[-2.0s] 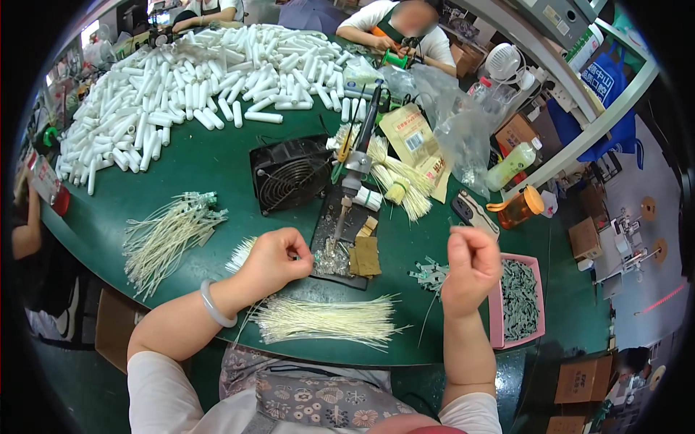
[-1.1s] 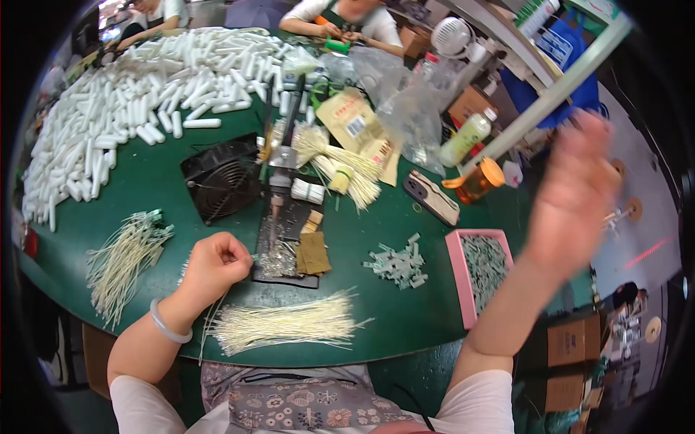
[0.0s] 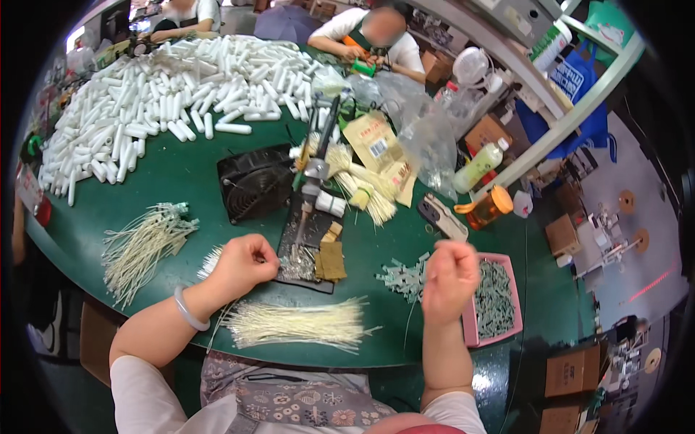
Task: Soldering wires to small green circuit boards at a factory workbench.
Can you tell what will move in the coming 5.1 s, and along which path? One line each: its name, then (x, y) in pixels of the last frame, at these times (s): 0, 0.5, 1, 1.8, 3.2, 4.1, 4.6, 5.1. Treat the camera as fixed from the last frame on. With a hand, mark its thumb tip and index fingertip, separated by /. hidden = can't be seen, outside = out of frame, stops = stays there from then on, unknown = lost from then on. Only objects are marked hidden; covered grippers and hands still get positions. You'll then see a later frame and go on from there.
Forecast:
thin silver solder wire: (413, 309) (366, 330) (305, 264) (310, 255) (356, 243) (416, 311) (426, 310) (394, 247)
small green circuit board with long wires: (282, 261) (291, 253) (300, 262) (306, 253) (285, 252) hidden hidden hidden
left hand: (273, 268)/(268, 265) (283, 260)/(277, 258) (292, 267)/(285, 263) (293, 258)/(287, 256) (272, 260)/(263, 256) (197, 287)/(136, 163) (236, 341)/(172, 153) (221, 252)/(219, 241)
right hand: (436, 250)/(437, 243) (328, 271)/(328, 268) (309, 272)/(311, 266) (313, 262)/(318, 260) (355, 254)/(358, 249) (440, 226)/(442, 217) (411, 237)/(410, 233) (401, 259)/(403, 257)

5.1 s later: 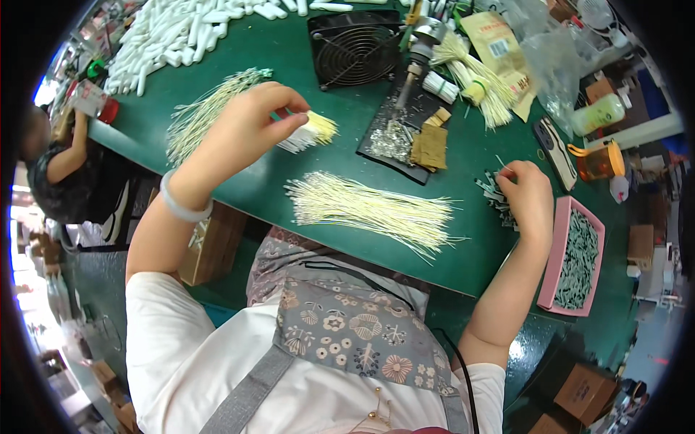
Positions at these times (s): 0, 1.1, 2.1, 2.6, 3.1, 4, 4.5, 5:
thin silver solder wire: (501, 162) (505, 246) (503, 244) (503, 241) (477, 258) (407, 184) (409, 187) (415, 173)
small green circuit board: hidden (494, 143) (490, 142) (488, 141) (444, 166) (395, 172) (389, 169) (392, 161)
short white wire: hidden hidden hidden hidden (326, 138) (351, 159) (365, 170) (364, 165)
left hand: (300, 118)/(300, 106) (325, 116)/(320, 114) (318, 118)/(319, 110) (307, 156)/(308, 149) (323, 131)/(325, 121) (378, 167)/(378, 157) (367, 173)/(365, 166) (373, 168)/(366, 160)
right hand: (504, 178)/(507, 176) (502, 150)/(500, 141) (500, 148)/(498, 141) (497, 146)/(497, 140) (457, 168)/(456, 162) (399, 180)/(399, 172) (395, 177)/(394, 168) (399, 171)/(403, 158)

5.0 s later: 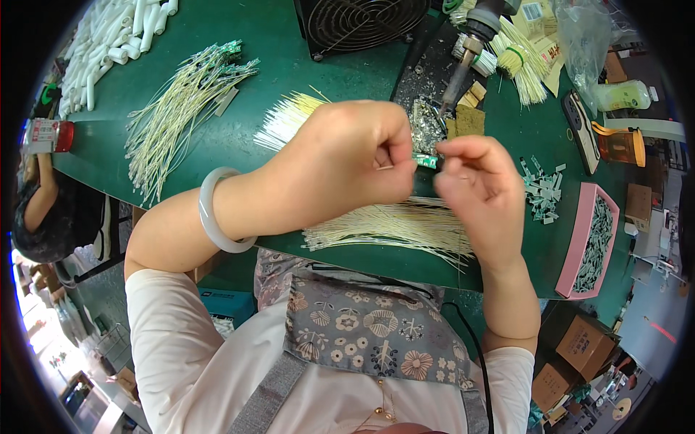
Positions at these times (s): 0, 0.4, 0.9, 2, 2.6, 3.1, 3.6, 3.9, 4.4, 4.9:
thin silver solder wire: (456, 179) (451, 148) (447, 143) (449, 130) (450, 128) (456, 167) (466, 188) (486, 263) (486, 262) (463, 229)
small green circuit board: (427, 162) (426, 138) (437, 128) (446, 117) (439, 122) (421, 154) (434, 171) (471, 152) (461, 155) (429, 160)
short white wire: (389, 166) (410, 139) hidden hidden hidden (391, 159) (413, 158) (457, 139) (449, 146) hidden
left hand: (400, 169)/(393, 161) (402, 147)/(389, 142) (410, 138)/(399, 131) (413, 129)/(404, 120) (413, 126)/(402, 117) (396, 155)/(389, 149) (392, 166)/(386, 149) (352, 174)/(351, 159) (340, 167)/(337, 157) (371, 166)/(372, 145)
right hand: (436, 175)/(440, 158) (463, 167)/(459, 156) (450, 152)/(466, 146) (454, 141)/(463, 143) (457, 142)/(464, 137) (440, 165)/(449, 145) (441, 183)/(444, 170) (475, 171)/(477, 159) (469, 172)/(469, 160) (447, 172)/(445, 175)

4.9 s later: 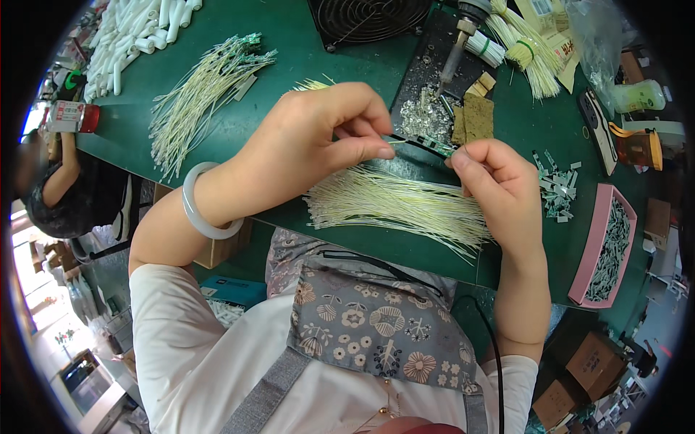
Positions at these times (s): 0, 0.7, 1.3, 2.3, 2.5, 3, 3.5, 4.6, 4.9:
thin silver solder wire: (469, 217) (469, 224) hidden hidden hidden hidden (450, 147) (452, 115) (454, 116)
small green circuit board: (437, 146) (427, 152) (389, 113) (319, 77) (305, 68) (354, 110) (422, 128) (449, 102) (451, 103)
short yellow wire: (395, 141) (402, 154) hidden hidden hidden hidden hidden hidden hidden
left hand: (377, 148)/(378, 128) (408, 159)/(397, 150) (384, 122)/(369, 117) (308, 74)/(293, 75) (300, 68)/(284, 69) (339, 110)/(325, 107) (401, 132)/(390, 126) (423, 113)/(409, 104) (420, 113)/(411, 104)
right hand: (453, 159)/(452, 162) (437, 158)/(431, 162) (537, 144)/(522, 135) (595, 309)/(594, 281) (601, 297)/(588, 264) (540, 257)/(544, 243) (454, 159)/(462, 155) (461, 130)/(469, 130) (463, 131)/(470, 130)

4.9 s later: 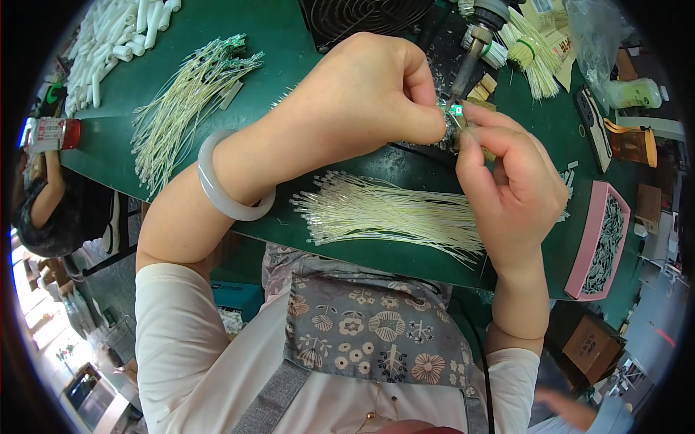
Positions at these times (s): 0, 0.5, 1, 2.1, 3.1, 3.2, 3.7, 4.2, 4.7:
thin silver solder wire: (458, 125) (488, 184) (449, 200) (487, 194) (446, 230) (434, 234) (466, 206) (464, 215) (459, 213)
small green circuit board: (455, 111) (434, 134) (424, 166) (442, 161) (408, 236) (399, 235) (423, 207) (425, 192) (427, 192)
short yellow wire: hidden hidden (396, 172) (418, 171) (391, 253) (382, 252) hidden hidden hidden
long white and yellow wire pair: hidden hidden hidden (372, 172) (302, 177) (317, 176) (401, 173) (406, 181) (414, 185)
left hand: (422, 121)/(412, 111) (408, 143)/(397, 136) (397, 168)/(389, 162) (350, 168)/(347, 157) (284, 180)/(293, 160) (332, 199)/(356, 167) (381, 188)/(375, 180) (391, 193)/(387, 188) (408, 193)/(406, 179)
right hand: (467, 141)/(476, 141) (468, 167)/(488, 169) (430, 180)/(438, 167) (463, 177)/(467, 166) (437, 233)/(439, 224) (427, 237)/(429, 227) (448, 210)/(452, 206) (447, 190)/(446, 171) (439, 190)/(443, 183)

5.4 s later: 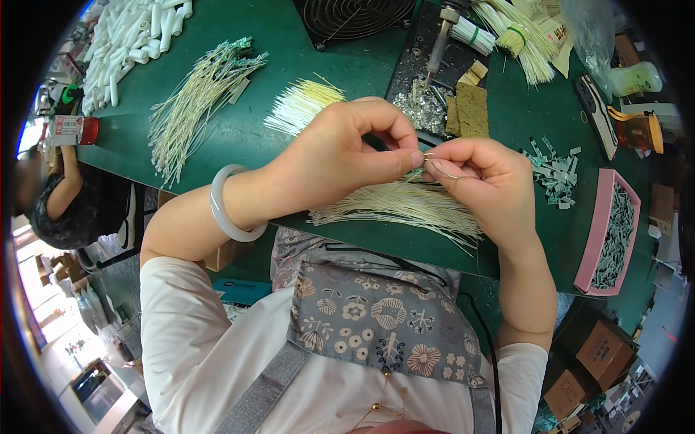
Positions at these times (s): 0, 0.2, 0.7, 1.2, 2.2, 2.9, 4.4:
thin silver solder wire: (447, 175) (445, 174) (457, 166) (451, 133) (446, 115) stops
small green circuit board: (421, 167) (421, 164) (426, 147) (429, 121) (436, 96) (433, 101) (431, 107)
long white and yellow wire pair: (410, 157) (410, 154) (399, 144) (291, 195) (298, 186) (299, 190) (288, 202)
left hand: (409, 162)/(407, 157) (408, 161)/(405, 156) (405, 157)/(400, 150) (403, 129)/(398, 125) (406, 107)/(402, 102) (402, 111)/(396, 105) (407, 110)/(394, 104)
right hand: (430, 165)/(427, 155) (430, 165)/(426, 153) (433, 152)/(428, 133) (449, 146)/(457, 138) (451, 127)/(458, 127) (451, 129)/(458, 129) (448, 125)/(453, 125)

